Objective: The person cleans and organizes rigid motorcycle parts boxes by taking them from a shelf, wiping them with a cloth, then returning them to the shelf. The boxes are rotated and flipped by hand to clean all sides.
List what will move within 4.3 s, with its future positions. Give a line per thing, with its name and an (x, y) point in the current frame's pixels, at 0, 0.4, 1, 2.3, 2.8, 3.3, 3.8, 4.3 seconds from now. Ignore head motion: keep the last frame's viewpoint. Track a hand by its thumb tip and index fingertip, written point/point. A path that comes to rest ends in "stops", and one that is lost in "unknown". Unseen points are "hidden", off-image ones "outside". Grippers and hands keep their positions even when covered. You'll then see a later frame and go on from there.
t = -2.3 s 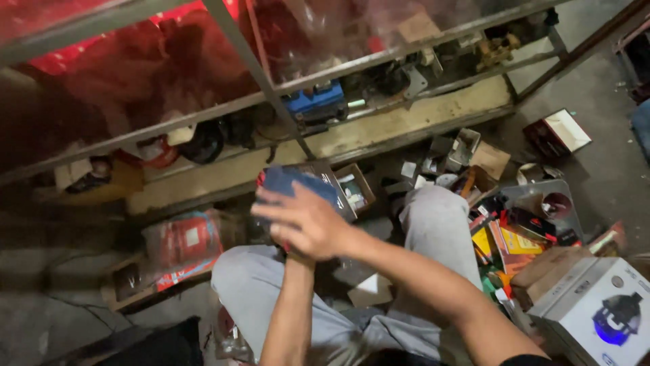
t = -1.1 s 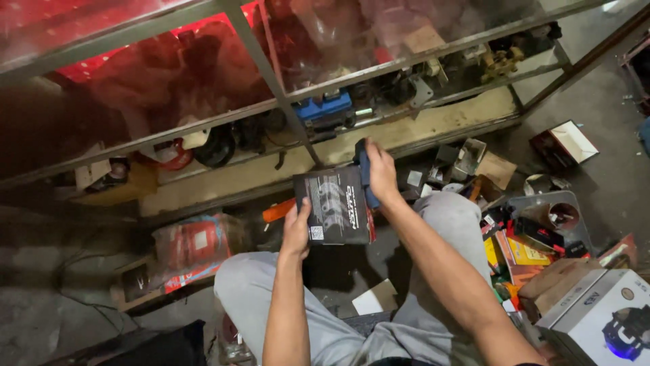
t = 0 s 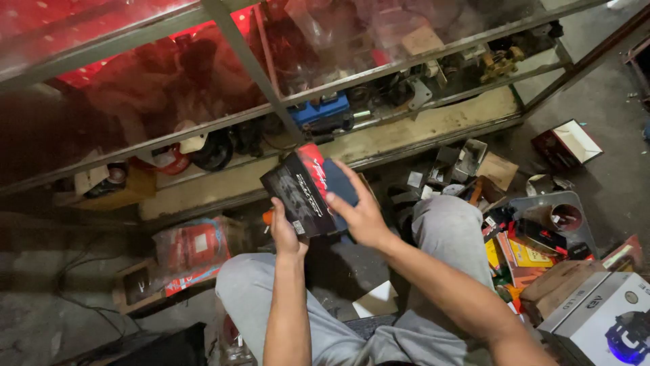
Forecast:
red and black clutch box: (305, 191) (304, 185) (301, 196) (321, 214) (315, 223) (326, 214) (306, 201) (319, 215)
blue cloth: (340, 186) (347, 184) (324, 194) (310, 195) (310, 196) (314, 183) (332, 218) (309, 185)
left hand: (273, 198)/(291, 185) (278, 204)/(297, 186) (299, 204)/(310, 191) (307, 214)/(316, 193) (292, 210)/(311, 191) (297, 209)/(311, 193) (276, 207)/(311, 192) (293, 214)/(314, 193)
right hand: (330, 193)/(334, 162) (352, 177)/(349, 161) (331, 208)/(319, 179) (314, 214)/(306, 202) (313, 229)/(302, 211) (315, 209)/(307, 193) (349, 216)/(332, 212) (311, 214)/(301, 183)

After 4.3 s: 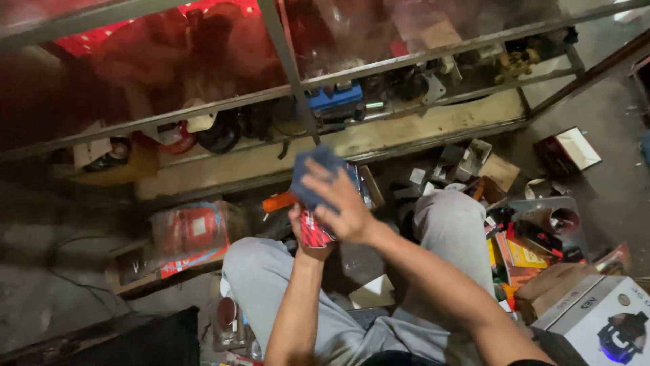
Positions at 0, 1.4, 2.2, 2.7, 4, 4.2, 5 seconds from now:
red and black clutch box: (323, 208) (278, 190) (312, 202) (337, 199) (317, 188) (338, 201) (330, 198)
blue cloth: (319, 177) (298, 205) (341, 159) (369, 157) (351, 178) (377, 155) (344, 162)
left hand: (297, 205)/(318, 186) (257, 210)/(285, 187) (273, 210)/(286, 183) (302, 190)/(311, 181) (283, 193)/(311, 177) (299, 194)/(315, 187) (311, 192)/(323, 171)
right hand: (319, 207)/(311, 174) (303, 239)/(288, 218) (336, 163)/(334, 146) (367, 148)/(364, 142) (369, 155)/(352, 153) (383, 151)/(371, 142) (349, 195)/(336, 164)

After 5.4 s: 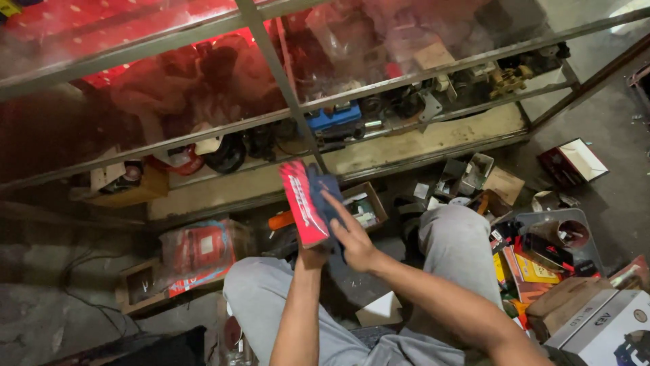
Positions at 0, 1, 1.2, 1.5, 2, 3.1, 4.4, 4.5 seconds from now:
red and black clutch box: (306, 203) (335, 206) (331, 202) (334, 204) (323, 201) (339, 174) (323, 223) (312, 204)
blue cloth: (327, 201) hidden hidden hidden hidden (318, 234) (282, 212) (288, 213)
left hand: (308, 206)/(318, 184) (311, 208)/(331, 200) (305, 207)/(324, 195) (307, 207)/(328, 197) (303, 208)/(324, 197) (278, 206)/(292, 195) (296, 212)/(287, 204) (280, 207)/(275, 203)
right hand: (334, 216)/(326, 188) (343, 179)/(337, 168) (342, 190)/(331, 185) (342, 207)/(332, 204) (336, 213)/(334, 192) (357, 181)/(357, 172) (355, 221)/(341, 189) (355, 201)/(346, 183)

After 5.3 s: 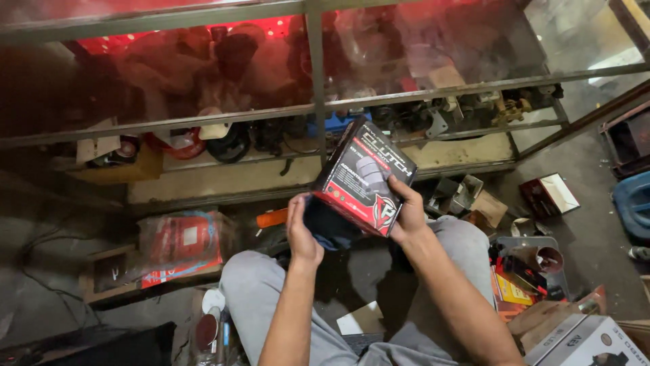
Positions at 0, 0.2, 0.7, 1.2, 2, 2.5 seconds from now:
red and black clutch box: (366, 176) (371, 182) (365, 187) (386, 180) (373, 199) (402, 181)
blue cloth: (330, 224) (345, 233) (348, 241) (304, 246) (236, 286) (234, 288)
left hand: (296, 200)/(305, 196) (297, 198)/(320, 189) (317, 202)/(326, 189) (309, 223)/(306, 209) (272, 287)/(269, 280) (268, 297)/(269, 294)
right hand: (391, 177)/(370, 170) (400, 172)/(374, 171) (394, 172)/(373, 176) (405, 171)/(388, 172) (394, 188)/(379, 189) (427, 175)/(402, 169)

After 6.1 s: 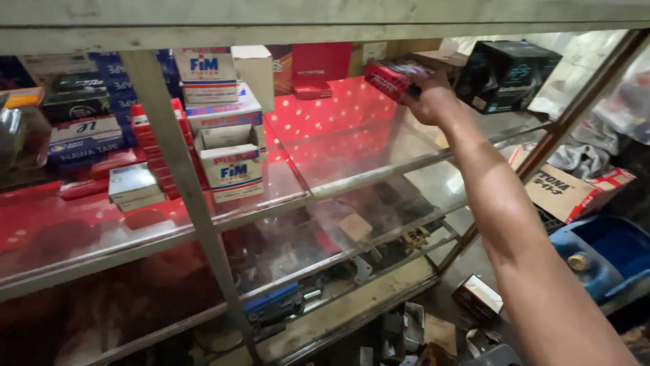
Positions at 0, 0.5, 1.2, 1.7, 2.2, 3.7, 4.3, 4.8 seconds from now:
blue cloth: hidden hidden outside outside (388, 354) outside stops
right hand: (401, 101)/(406, 78) (398, 98)/(409, 79) (381, 301)/(373, 288) outside (405, 356)/(401, 330) outside outside outside/(439, 355)

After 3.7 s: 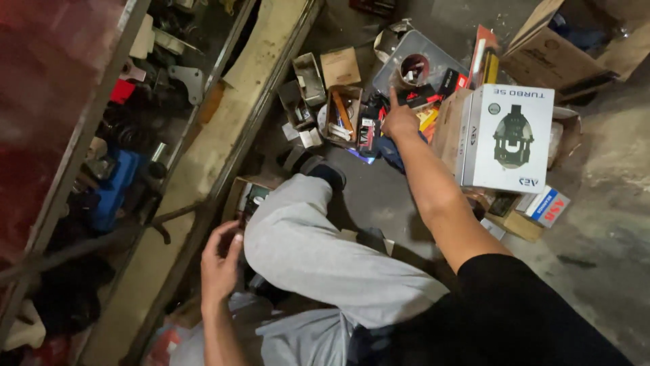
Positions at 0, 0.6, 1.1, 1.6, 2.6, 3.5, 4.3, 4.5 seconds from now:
blue cloth: (388, 153) (388, 153) (388, 153) (333, 159) (182, 176) (147, 230) (145, 240) (146, 247)
slim black box with red edges: (416, 99) (404, 105) (257, 115) (82, 225) (76, 316) (124, 306) (131, 282) (114, 293)
left hand: (239, 238)/(237, 225) (230, 227)/(227, 213) (191, 202)/(202, 182) (93, 213)/(110, 176) (51, 312)/(53, 283) (91, 303)/(109, 268) (106, 280)/(112, 254) (91, 290)/(101, 263)
right hand: (388, 126)/(394, 87) (380, 130)/(395, 96) (286, 190)/(262, 146) (171, 273)/(119, 278) (95, 239)/(88, 224) (88, 325)/(44, 310) (81, 339)/(55, 309) (89, 347)/(59, 320)

